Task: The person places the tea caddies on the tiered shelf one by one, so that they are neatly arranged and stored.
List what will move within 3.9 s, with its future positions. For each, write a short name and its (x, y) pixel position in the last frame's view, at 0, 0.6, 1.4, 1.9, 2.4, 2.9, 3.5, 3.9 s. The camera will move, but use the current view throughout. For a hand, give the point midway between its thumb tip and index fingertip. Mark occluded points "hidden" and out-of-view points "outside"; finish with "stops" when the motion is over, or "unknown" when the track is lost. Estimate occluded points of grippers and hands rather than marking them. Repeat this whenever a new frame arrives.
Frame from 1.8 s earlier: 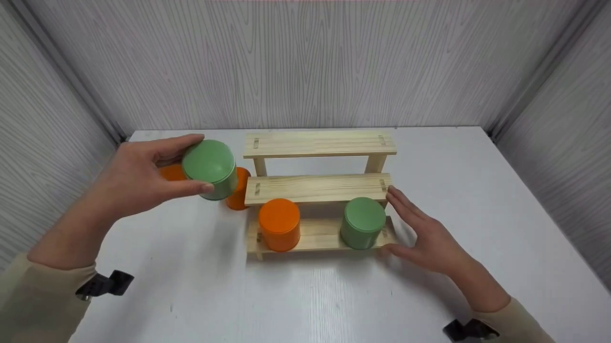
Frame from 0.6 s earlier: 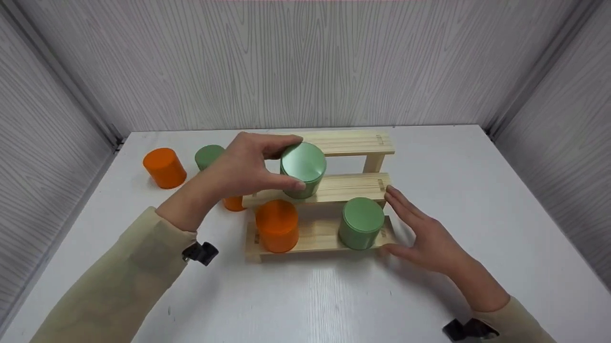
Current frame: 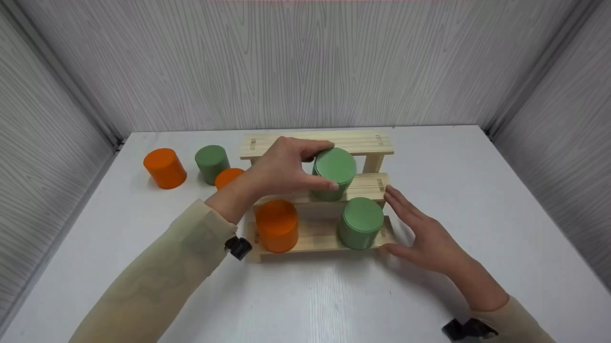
green tea caddy: (333, 173) (335, 172) (349, 174) (360, 175) stops
left hand: (332, 162) (334, 162) (349, 165) (360, 165) (361, 163) (362, 160) (349, 156) (308, 130)

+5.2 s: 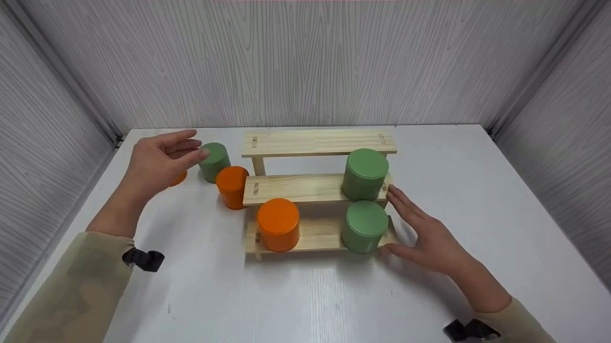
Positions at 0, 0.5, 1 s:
left hand: (200, 138) (210, 155) (222, 166)

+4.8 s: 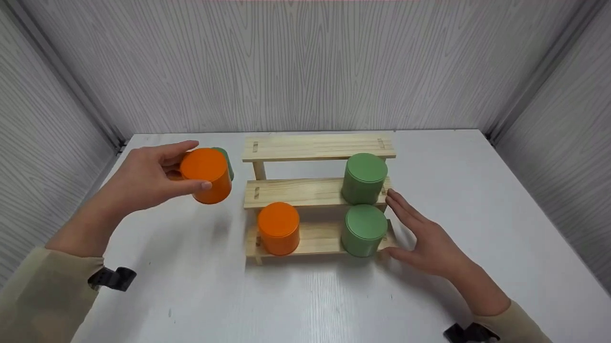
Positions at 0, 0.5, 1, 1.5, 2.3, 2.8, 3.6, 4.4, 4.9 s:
orange tea caddy: (206, 175) (223, 175) (243, 174) (259, 176) (269, 178) (269, 178) (276, 179) stops
left hand: (200, 161) (221, 165) (239, 162) (254, 164) (266, 167) (266, 165) (271, 163) stops

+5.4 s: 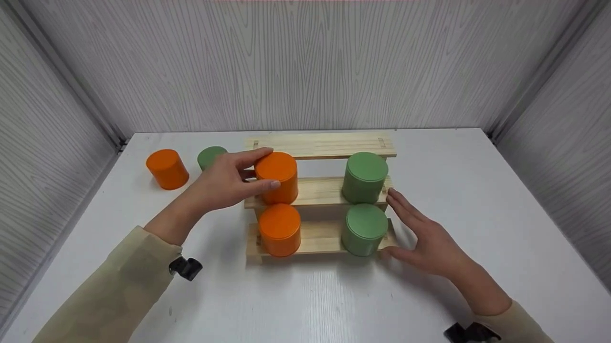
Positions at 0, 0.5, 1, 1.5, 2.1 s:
left hand: (273, 163) (272, 163) (247, 149) (206, 134) (196, 135)

